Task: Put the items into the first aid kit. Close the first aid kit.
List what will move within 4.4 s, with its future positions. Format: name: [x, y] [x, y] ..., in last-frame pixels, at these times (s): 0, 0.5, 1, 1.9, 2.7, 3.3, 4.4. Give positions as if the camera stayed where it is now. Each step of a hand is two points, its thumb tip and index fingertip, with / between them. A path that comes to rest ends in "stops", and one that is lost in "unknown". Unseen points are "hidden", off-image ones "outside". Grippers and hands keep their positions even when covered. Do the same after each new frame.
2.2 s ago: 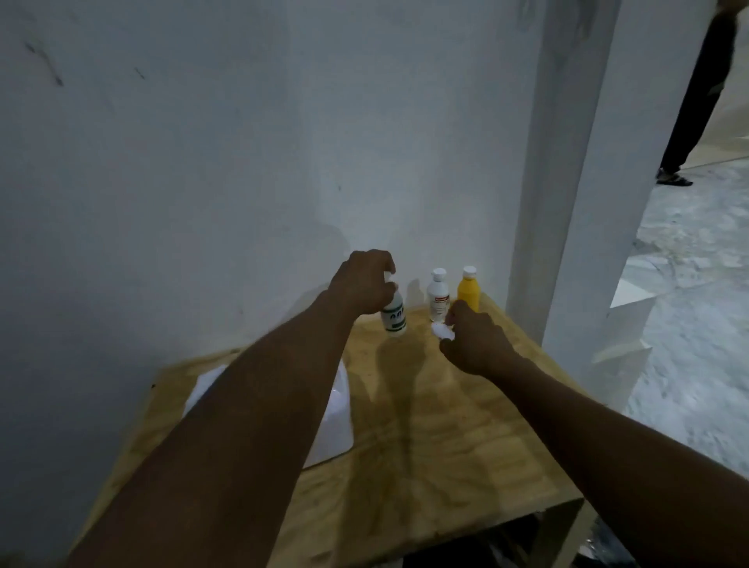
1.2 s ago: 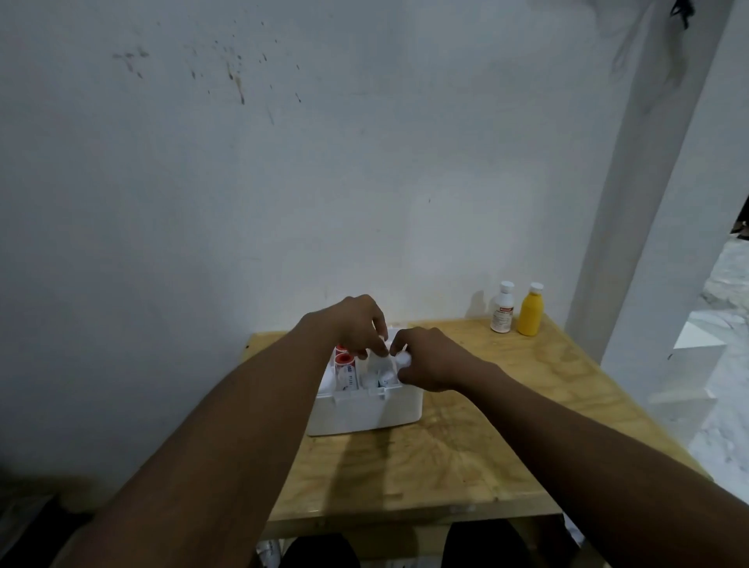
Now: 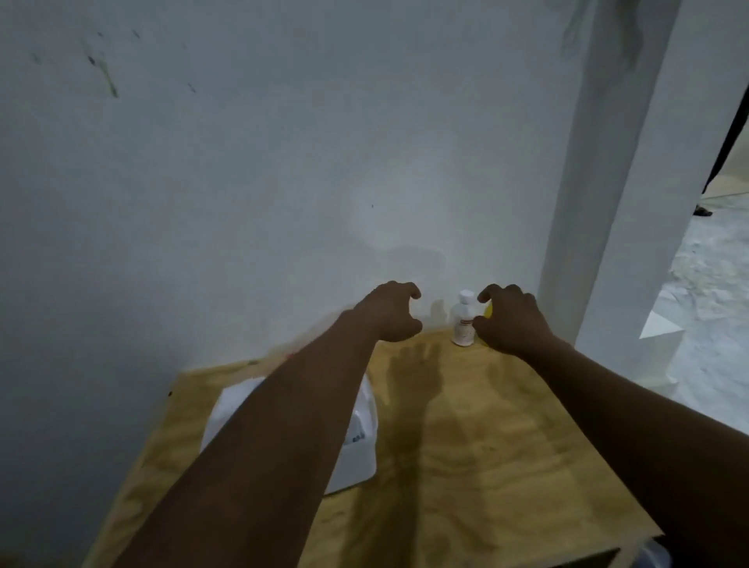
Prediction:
white bottle with red label: [465, 319] [466, 320] [464, 325] [430, 309] [316, 350] [323, 386] [325, 384]
yellow bottle with white cap: [488, 310] [489, 324] [490, 329] [474, 337] [348, 388] [351, 403] [351, 403]
white first aid kit with clear lid and red latch: [349, 439] [349, 439] [349, 439] [349, 439] [349, 439] [349, 439] [310, 436]
left hand: [417, 323]/[416, 291] [460, 324]/[463, 294] [467, 321]/[457, 298] [436, 290]/[427, 278] [318, 324]/[309, 309] [326, 388]/[324, 378] [198, 321]/[215, 360]
right hand: [475, 320]/[482, 298] [492, 315]/[489, 290] [486, 323]/[487, 318] [468, 303]/[474, 300] [340, 362]/[343, 357] [346, 384]/[347, 384] [334, 322]/[344, 343]

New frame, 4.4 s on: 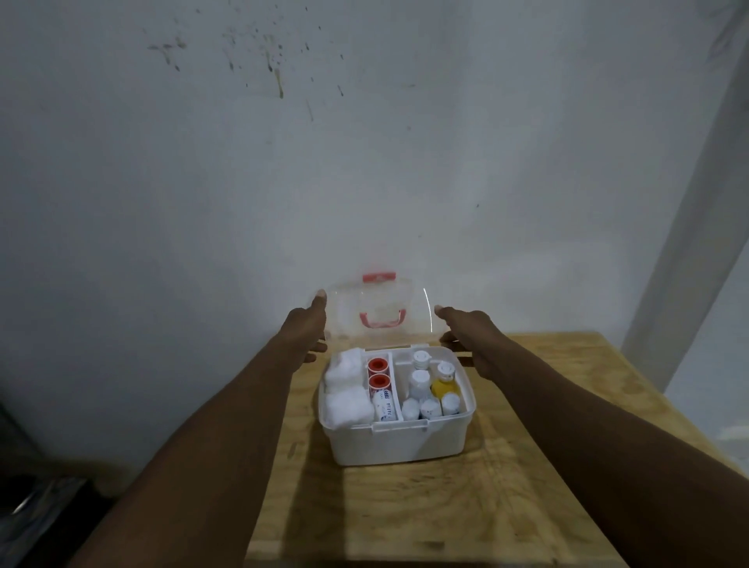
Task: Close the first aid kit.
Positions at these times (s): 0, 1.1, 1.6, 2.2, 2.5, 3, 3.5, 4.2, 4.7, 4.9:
left hand: [319, 290]/[326, 327] [364, 340]/[354, 337] [357, 329]/[346, 335] [360, 353]/[340, 338] [362, 366]/[341, 338] [336, 330]/[324, 334] [353, 429]/[320, 332] [348, 349]/[328, 345] [351, 319]/[341, 337] [362, 342]/[341, 337]
right hand: [437, 307]/[442, 328] [405, 359]/[418, 338] [387, 411]/[399, 346] [385, 443]/[382, 362] [407, 448]/[382, 364] [400, 376]/[390, 335] [400, 345]/[393, 319] [397, 382]/[396, 345] [394, 392]/[399, 376] [398, 371]/[401, 370]

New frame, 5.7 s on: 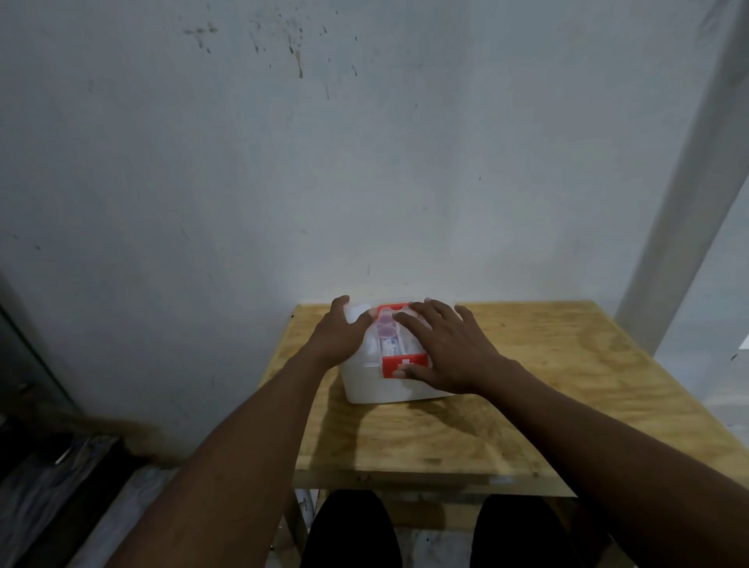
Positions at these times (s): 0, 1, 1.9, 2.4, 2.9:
white first aid kit with clear lid and red latch: [397, 357] [448, 343] [509, 328] [498, 304] [495, 295]
left hand: [373, 308]/[349, 294] [403, 301]/[394, 308] [490, 327]/[484, 290] [484, 301]/[471, 278] [481, 291]/[472, 268]
right hand: [395, 369]/[398, 312] [493, 300]/[505, 292] [533, 316]/[540, 295] [519, 293]/[526, 277] [514, 282]/[519, 268]

